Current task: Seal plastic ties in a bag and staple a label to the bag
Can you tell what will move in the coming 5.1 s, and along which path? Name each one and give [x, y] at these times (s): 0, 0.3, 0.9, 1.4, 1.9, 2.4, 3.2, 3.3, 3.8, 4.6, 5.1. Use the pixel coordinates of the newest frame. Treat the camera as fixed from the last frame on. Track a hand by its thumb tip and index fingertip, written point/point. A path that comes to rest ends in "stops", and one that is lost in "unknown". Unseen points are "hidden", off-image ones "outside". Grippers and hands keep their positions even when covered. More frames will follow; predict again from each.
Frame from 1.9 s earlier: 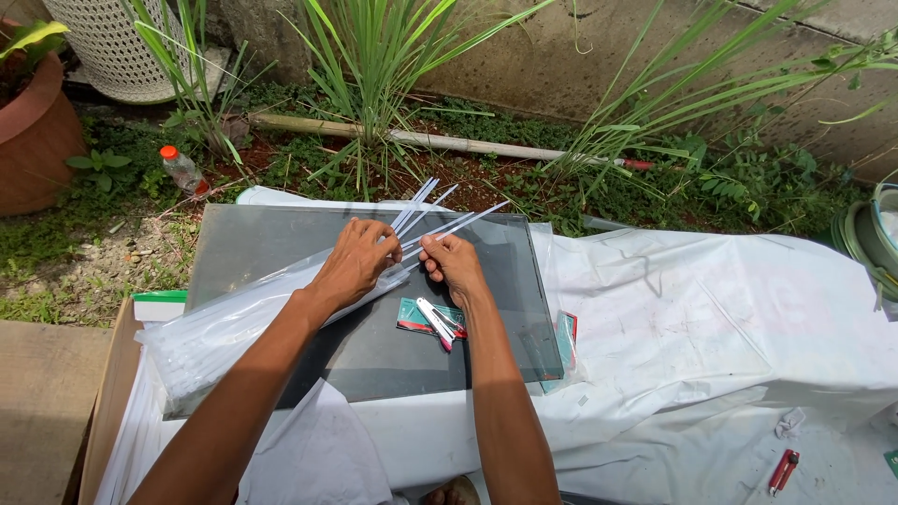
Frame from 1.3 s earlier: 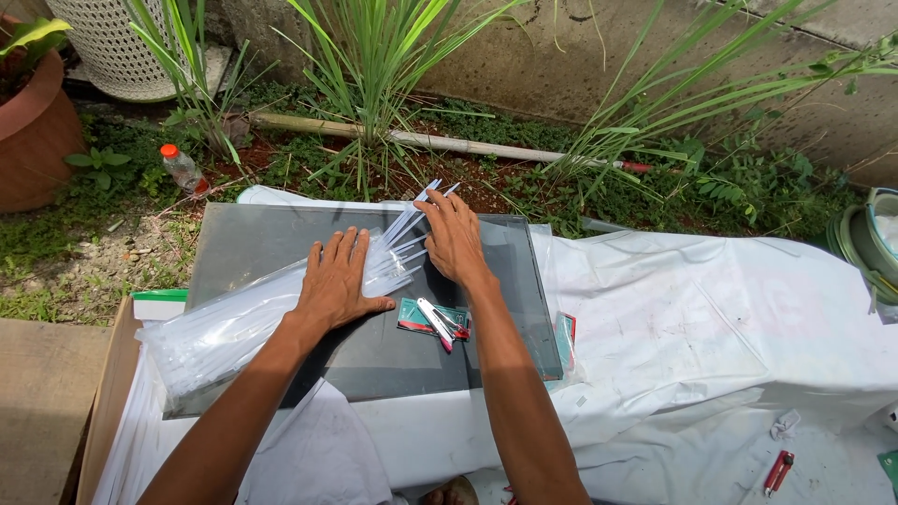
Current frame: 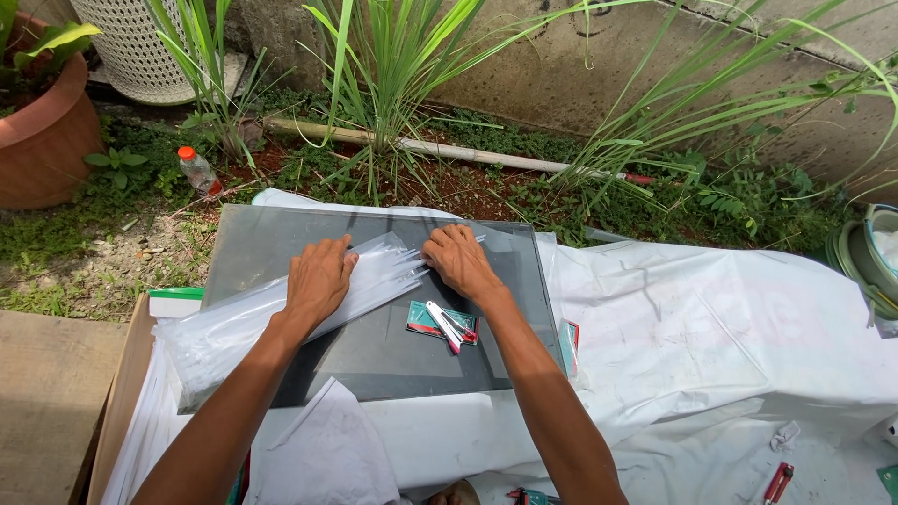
clear plastic bag of white cable ties: [278, 311] [278, 310] [295, 303] [359, 240] [367, 220] [352, 253] [368, 276] [368, 276] [353, 273] [341, 251] [328, 271]
left hand: [356, 255]/[349, 238] [345, 251]/[345, 252] [343, 234]/[343, 236] [311, 187]/[311, 189] [351, 259]/[349, 240] [352, 293]/[347, 288] [368, 308]/[371, 293] [367, 308]/[364, 277] [378, 304]/[363, 268] [295, 239]/[319, 244] [295, 245]/[299, 228]
right hand: [427, 262]/[432, 259] [477, 239]/[471, 209] [500, 225]/[514, 213] [488, 204]/[440, 144] [362, 255]/[379, 208] [359, 278]/[362, 268] [375, 285]/[367, 261] [375, 295]/[370, 233] [349, 247]/[337, 193] [354, 273]/[433, 159] [337, 305]/[350, 263]

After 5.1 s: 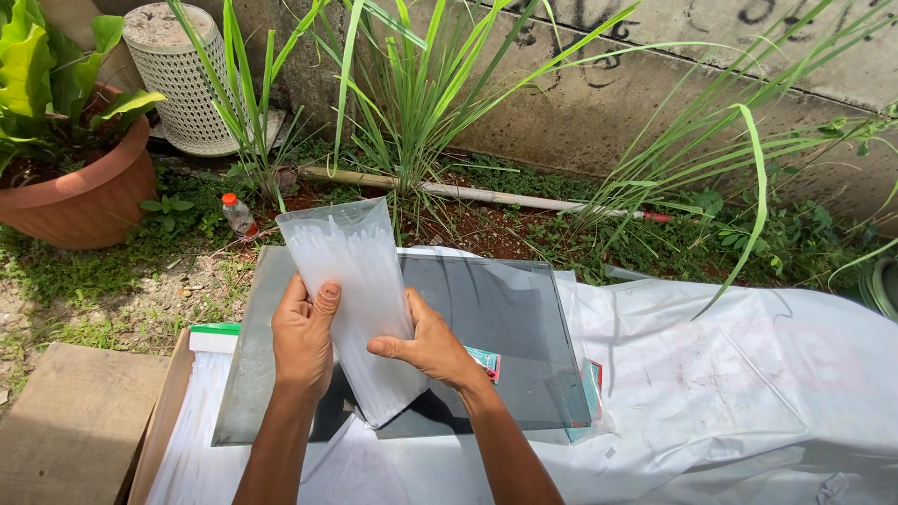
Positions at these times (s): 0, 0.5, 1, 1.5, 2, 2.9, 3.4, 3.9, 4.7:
clear plastic bag of white cable ties: [359, 309] [356, 322] [365, 309] [360, 296] [372, 297] [350, 286] [381, 300] [380, 298] [330, 307]
left hand: [331, 285]/[334, 269] [344, 308]/[343, 292] [344, 307]/[346, 295] [360, 309]/[337, 298] [373, 320]/[365, 302] [342, 297]/[338, 294] [366, 307]/[358, 295] [371, 305]/[364, 312] [294, 295]/[291, 284]
right hand: [368, 341]/[378, 301] [382, 297]/[392, 318] [385, 306]/[391, 299] [374, 312]/[397, 271] [386, 287]/[401, 282] [394, 291]/[399, 292] [369, 309]/[404, 286] [397, 287]/[409, 279] [397, 361]/[399, 342]

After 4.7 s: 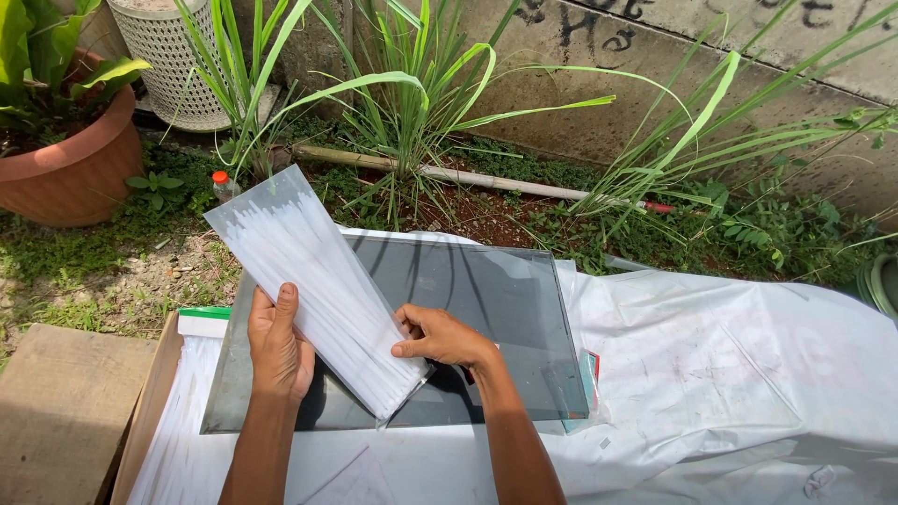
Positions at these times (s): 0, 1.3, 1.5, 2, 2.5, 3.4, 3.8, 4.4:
clear plastic bag of white cable ties: [326, 295] [373, 319] [384, 345] [375, 366] [390, 371] [397, 374] [393, 384] [391, 383]
left hand: [288, 281]/[285, 269] [367, 334]/[361, 322] [386, 347]/[381, 322] [353, 335]/[350, 311] [376, 347]/[362, 330] [324, 359]/[352, 352] [331, 335]/[350, 337] [313, 341]/[343, 356]
right hand: [394, 351]/[396, 332] [400, 310]/[415, 266] [396, 283]/[401, 256] [351, 297]/[354, 236] [324, 293]/[318, 278] [312, 282]/[339, 276] [308, 321]/[330, 301] [305, 310]/[311, 286]

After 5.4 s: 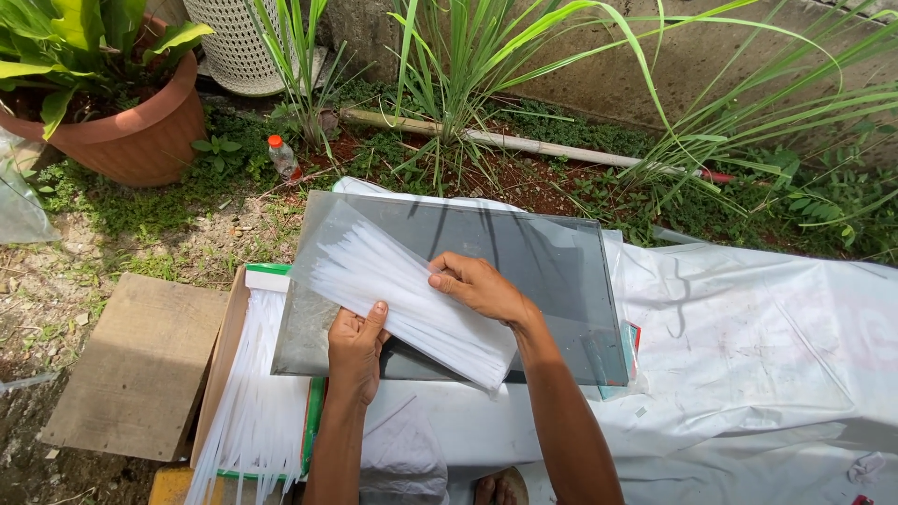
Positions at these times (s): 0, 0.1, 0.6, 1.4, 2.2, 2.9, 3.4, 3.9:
clear plastic bag of white cable ties: [407, 299] [405, 303] [412, 311] [454, 287] [418, 269] [422, 271] [450, 274] [444, 272]
teal and red label card: [491, 316] [491, 316] [491, 316] [491, 316] [491, 316] [491, 316] [486, 311] [460, 323]
small silver and pink stapler: [511, 323] [511, 323] [511, 323] [511, 323] [512, 324] [527, 317] [541, 309] [541, 309]
left hand: [384, 307]/[375, 290] [386, 304]/[374, 287] [387, 300]/[378, 288] [365, 274]/[371, 281] [323, 271]/[328, 276] [329, 277]/[335, 268] [373, 298]/[368, 294] [362, 293]/[348, 282]
right hand: [425, 282]/[427, 283] [425, 289]/[429, 285] [417, 312]/[418, 283] [439, 263]/[453, 247] [501, 320]/[503, 297] [511, 323]/[515, 300] [493, 331]/[501, 299] [465, 316]/[466, 299]

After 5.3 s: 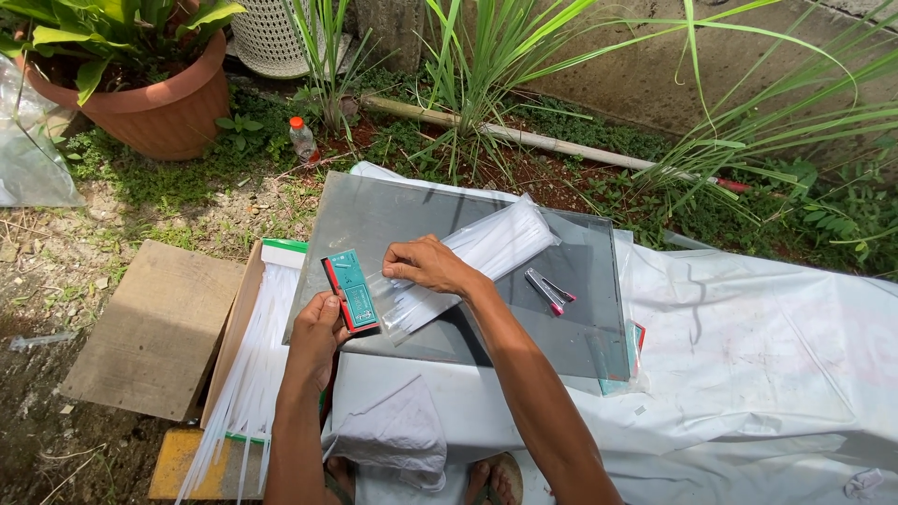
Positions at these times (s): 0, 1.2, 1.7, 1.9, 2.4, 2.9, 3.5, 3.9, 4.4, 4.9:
teal and red label card: [351, 292] [353, 293] [356, 292] [359, 293] [357, 291] [360, 292] [370, 281] stops
left hand: [331, 298]/[348, 293] [337, 292]/[354, 289] [333, 292]/[351, 291] [337, 293]/[356, 292] [336, 291]/[353, 291] [336, 293]/[352, 290] [381, 298]/[348, 259] [399, 309]/[357, 267] [395, 309]/[356, 267] [391, 305]/[360, 270]
right hand: [380, 271]/[393, 273] [383, 283]/[395, 283] [382, 291]/[392, 286] [381, 289]/[394, 286] [383, 289]/[395, 287] [382, 291]/[392, 289] [385, 284]/[393, 286] [390, 280]/[399, 282] stops

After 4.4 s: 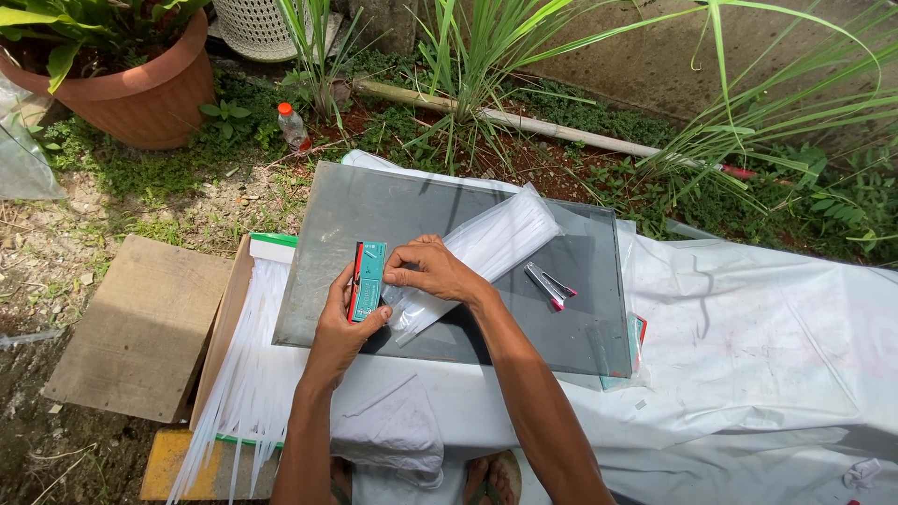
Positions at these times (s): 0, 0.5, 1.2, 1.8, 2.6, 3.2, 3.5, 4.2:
clear plastic bag of white cable ties: [471, 260] [471, 259] [474, 258] [474, 250] [472, 248] [472, 249] [472, 249] [441, 259]
teal and red label card: [366, 282] [367, 281] [360, 278] [370, 285] [369, 283] [366, 284] [369, 285] [403, 204]
left hand: [388, 309]/[348, 264] [384, 304]/[351, 267] [376, 299]/[339, 261] [398, 306]/[350, 267] [376, 291]/[367, 293] [375, 290]/[371, 293] [377, 289]/[373, 288] [388, 244]/[361, 256]
right hand: [382, 279]/[392, 280] [382, 275]/[389, 282] [380, 290]/[396, 286] [382, 248]/[392, 254] [385, 238]/[389, 245] [377, 241]/[378, 236] [377, 249]/[378, 241] [469, 191]/[464, 201]

